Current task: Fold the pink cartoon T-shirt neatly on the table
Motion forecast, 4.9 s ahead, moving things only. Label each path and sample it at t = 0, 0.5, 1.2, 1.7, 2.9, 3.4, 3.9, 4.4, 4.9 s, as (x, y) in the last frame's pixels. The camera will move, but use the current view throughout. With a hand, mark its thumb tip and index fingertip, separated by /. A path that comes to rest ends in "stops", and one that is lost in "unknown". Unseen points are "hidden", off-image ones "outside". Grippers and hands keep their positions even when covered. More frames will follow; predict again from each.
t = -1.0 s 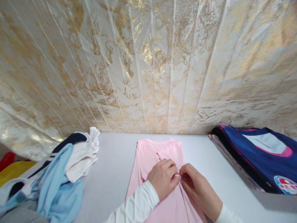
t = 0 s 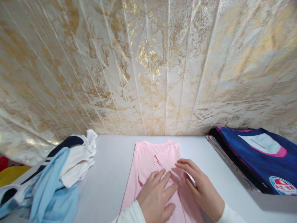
pink T-shirt: (159, 184) (157, 181) (158, 180) (158, 179) stops
left hand: (176, 208)/(179, 185) (182, 208)/(178, 186) (182, 210)/(177, 187) (168, 174)/(170, 175) (172, 190)/(178, 184) (174, 187)/(177, 183) (179, 181)/(180, 180) (179, 185)/(182, 177) (185, 194)/(186, 179)
right hand: (184, 175)/(174, 167) (165, 154)/(158, 155) (156, 154)/(155, 157) (157, 156)/(155, 157) (174, 174)/(170, 175) (168, 166)/(162, 155) (175, 143)/(172, 143) (172, 141)/(172, 144) (175, 141)/(173, 143)

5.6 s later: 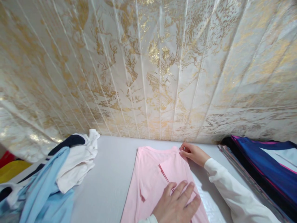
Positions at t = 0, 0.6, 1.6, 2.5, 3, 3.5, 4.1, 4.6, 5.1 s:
pink T-shirt: (161, 188) (162, 188) (163, 189) (163, 222) (163, 222) (164, 212) (164, 215) (162, 212) (160, 208)
left hand: (193, 211)/(198, 196) (194, 210)/(198, 196) (205, 222)/(202, 215) unknown
right hand: (180, 151)/(181, 152) (188, 148)/(184, 145) (184, 147)/(182, 145) (183, 187)/(171, 174) (191, 201)/(179, 191) (190, 199)/(186, 200) (205, 220)/(184, 206) outside/(175, 191) outside/(176, 194)

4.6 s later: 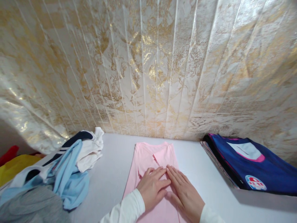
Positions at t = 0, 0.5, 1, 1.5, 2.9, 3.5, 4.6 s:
pink T-shirt: (155, 184) (153, 183) (154, 177) (154, 175) (155, 171) stops
left hand: (168, 191)/(171, 184) (136, 168)/(141, 159) (137, 158)/(141, 149) (137, 144)/(136, 142) (152, 151)/(159, 149) (173, 171)/(176, 157) (174, 178)/(174, 161)
right hand: (168, 192)/(165, 171) (167, 199)/(165, 172) (153, 171)/(152, 155) (147, 175)/(145, 157) (164, 147)/(159, 146) (175, 144)/(167, 142) (175, 145)/(173, 148)

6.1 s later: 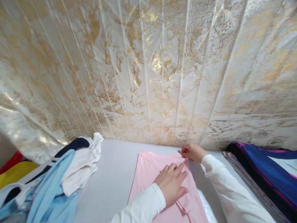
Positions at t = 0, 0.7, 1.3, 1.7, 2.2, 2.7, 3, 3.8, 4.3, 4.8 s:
pink T-shirt: (164, 191) (165, 192) (165, 193) (165, 194) (165, 194) (164, 194) (164, 194) (164, 197) (164, 198) (165, 202)
left hand: (191, 193)/(188, 175) (190, 193)/(188, 175) (189, 193)/(188, 174) (189, 193)/(187, 173) (191, 191)/(195, 178) (185, 186)/(184, 168) (162, 168)/(160, 167) (172, 177)/(176, 172) (188, 198)/(176, 171) (181, 216)/(182, 188)
right hand: (185, 155)/(183, 156) (184, 154)/(187, 158) (185, 153)/(190, 158) (186, 158)/(185, 159) (185, 153)/(183, 156) (186, 155)/(183, 153) (180, 161)/(177, 156) (180, 163)/(177, 154) (177, 165)/(173, 157) (176, 177)/(171, 162)

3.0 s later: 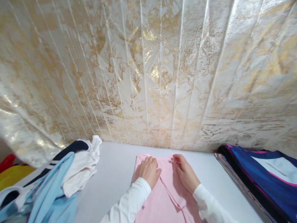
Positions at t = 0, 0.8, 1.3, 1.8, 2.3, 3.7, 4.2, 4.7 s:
pink T-shirt: (161, 193) (161, 195) (161, 196) (162, 198) (162, 199) (163, 207) stops
left hand: (160, 169)/(158, 168) (169, 177)/(173, 172) (183, 196)/(172, 172) (176, 212)/(178, 186) (170, 205)/(169, 179) outside/(144, 202) outside/(147, 210) outside
right hand: (177, 162)/(174, 157) (176, 164)/(173, 155) (174, 166)/(170, 158) (173, 177)/(168, 163) (181, 196)/(171, 193) outside/(179, 222) outside/(177, 217) outside

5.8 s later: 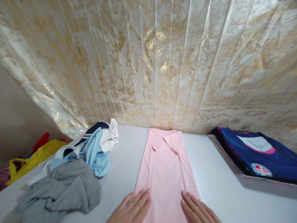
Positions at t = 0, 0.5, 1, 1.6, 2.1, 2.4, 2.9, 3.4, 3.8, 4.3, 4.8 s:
left hand: (146, 222)/(156, 201) (197, 215)/(205, 210) (195, 210)/(201, 204) (197, 213)/(201, 208) (197, 213)/(202, 209) (177, 157)/(180, 154) (181, 152)/(181, 154) (177, 150)/(181, 149) (176, 147)/(177, 149) (174, 147)/(178, 149) (178, 148)/(179, 148)

